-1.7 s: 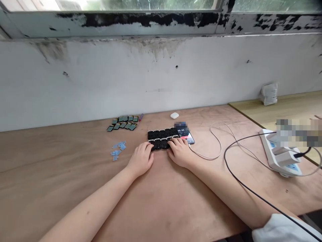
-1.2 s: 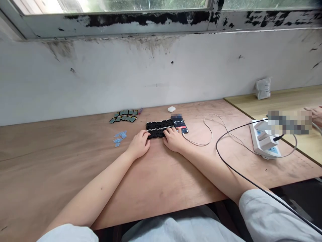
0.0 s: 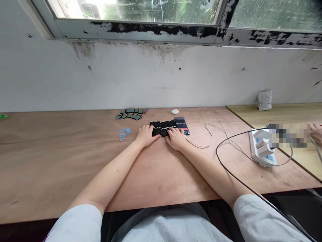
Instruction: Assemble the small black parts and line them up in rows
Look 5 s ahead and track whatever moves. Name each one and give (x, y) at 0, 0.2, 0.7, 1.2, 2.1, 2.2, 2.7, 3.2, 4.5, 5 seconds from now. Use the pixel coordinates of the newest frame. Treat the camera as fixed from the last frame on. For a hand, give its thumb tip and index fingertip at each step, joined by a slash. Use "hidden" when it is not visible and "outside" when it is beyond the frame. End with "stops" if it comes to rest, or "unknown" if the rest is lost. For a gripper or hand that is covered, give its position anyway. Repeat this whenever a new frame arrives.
small black part: (173, 124) (173, 124) (173, 124) (173, 124) (173, 123) (173, 124) (174, 128) (170, 133) (161, 143) (160, 143)
left hand: (159, 135)/(154, 129) (161, 136)/(154, 126) (164, 135)/(157, 122) (155, 139)/(154, 129) (133, 131)/(131, 129) (133, 131)/(132, 129) (132, 130)/(132, 130) (131, 131)/(132, 130) (159, 142)/(161, 142) (159, 148)/(162, 143)
right hand: (167, 136)/(168, 134) (167, 136)/(168, 133) (168, 136)/(168, 134) (167, 136)/(168, 134) (163, 135)/(168, 125) (164, 136)/(169, 125) (167, 138)/(170, 131) (167, 138)/(169, 140) (164, 144)/(161, 143) (165, 144)/(162, 144)

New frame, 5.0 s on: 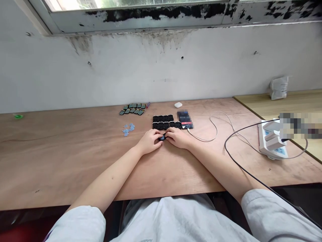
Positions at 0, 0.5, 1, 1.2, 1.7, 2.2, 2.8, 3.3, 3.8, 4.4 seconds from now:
small black part: (163, 137) (164, 137) (163, 136) (163, 136) (155, 126) (151, 117) (156, 118) stops
small black part: (178, 125) (178, 125) (178, 125) (178, 125) (178, 125) (178, 125) (177, 124) (172, 131) (164, 138) (164, 138)
left hand: (162, 142)/(164, 137) (161, 140)/(164, 139) (160, 139)/(165, 138) (160, 139)/(164, 138) (153, 128)/(154, 125) (151, 118)/(152, 119) (151, 121)/(152, 119) (132, 127)/(130, 128) (143, 126)/(143, 125) (163, 136)/(162, 136)
right hand: (167, 138)/(165, 138) (167, 138)/(166, 139) (167, 138)/(166, 139) (167, 138)/(165, 139) (170, 135)/(164, 130) (169, 136)/(166, 135) (174, 129)/(173, 127) (170, 133)/(172, 136) (171, 139)/(163, 140) (168, 140)/(164, 138)

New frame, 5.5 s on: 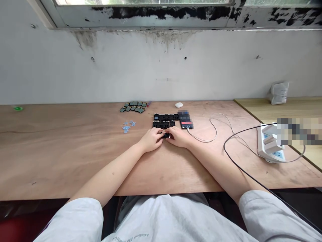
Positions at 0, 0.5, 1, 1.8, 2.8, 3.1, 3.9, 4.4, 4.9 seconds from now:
small black part: (167, 136) (166, 135) (166, 135) (167, 135) (153, 126) (155, 124) (156, 125) (156, 125) hidden
left hand: (162, 140)/(167, 135) (161, 138)/(165, 137) (161, 138)/(166, 136) (162, 138)/(166, 137) (154, 131)/(154, 126) (155, 132)/(156, 126) (132, 124)/(131, 121) (144, 125)/(144, 121) (172, 119)/(171, 115)
right hand: (167, 138)/(165, 133) (167, 138)/(165, 133) (169, 138)/(164, 133) (168, 138)/(164, 133) (169, 135)/(166, 134) (170, 129)/(171, 127) (167, 128)/(172, 120) stops

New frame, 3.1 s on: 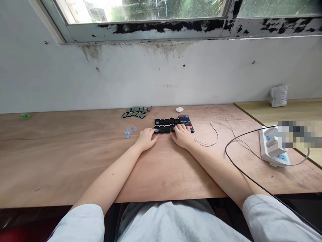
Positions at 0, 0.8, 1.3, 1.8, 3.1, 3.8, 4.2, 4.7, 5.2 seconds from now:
small black part: (178, 121) (178, 121) (178, 121) hidden (180, 125) hidden hidden (180, 127) (159, 144)
left hand: (157, 137)/(157, 130) (134, 129)/(133, 126) (146, 130)/(146, 126) (173, 123)/(172, 120) (159, 125)/(158, 121) (160, 132)/(158, 128) (160, 132)/(158, 128) (135, 129)/(135, 129) (135, 127)/(136, 129)
right hand: (171, 134)/(173, 131) (169, 133)/(173, 124) (170, 132)/(173, 127) (169, 132)/(174, 125) (173, 134)/(175, 131) (172, 135)/(175, 134) (172, 135)/(175, 133) (172, 135)/(175, 136) (164, 149)/(160, 144)

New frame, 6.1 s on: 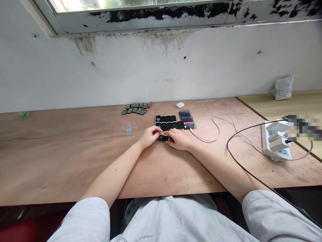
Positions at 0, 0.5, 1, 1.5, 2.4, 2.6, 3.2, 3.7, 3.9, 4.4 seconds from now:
small black part: (163, 138) (164, 137) (166, 137) (166, 136) (166, 137) (166, 137) (167, 136) (168, 136) (168, 136) (151, 119)
left hand: (161, 132)/(162, 133) (161, 137)/(167, 136) (164, 142)/(165, 139) (164, 142)/(166, 138) (164, 142)/(166, 138) (163, 142)/(166, 138) (163, 141)/(167, 137) (163, 141)/(168, 138) (164, 141)/(167, 139) (151, 121)/(151, 121)
right hand: (167, 142)/(163, 135) (168, 141)/(165, 135) (171, 138)/(165, 135) stops

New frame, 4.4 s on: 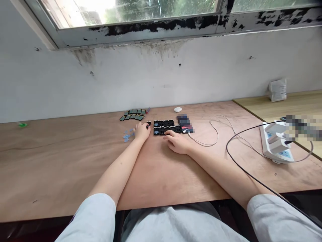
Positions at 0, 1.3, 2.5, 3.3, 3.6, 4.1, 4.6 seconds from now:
small black part: (148, 124) (155, 125) stops
small black part: (179, 129) (178, 131) (164, 146) (165, 144) (165, 144) (146, 134) (152, 133)
left hand: (148, 127)/(148, 126) (132, 135)/(133, 133) (159, 146)/(161, 148) (159, 148)/(163, 147) (160, 149)/(164, 146) (148, 136)/(146, 136) (152, 139)/(152, 134)
right hand: (169, 142)/(163, 140) (170, 135)/(174, 134) (167, 148)/(162, 145) (167, 148)/(161, 143) (166, 148)/(161, 143) (167, 145)/(162, 142) (167, 143)/(164, 142)

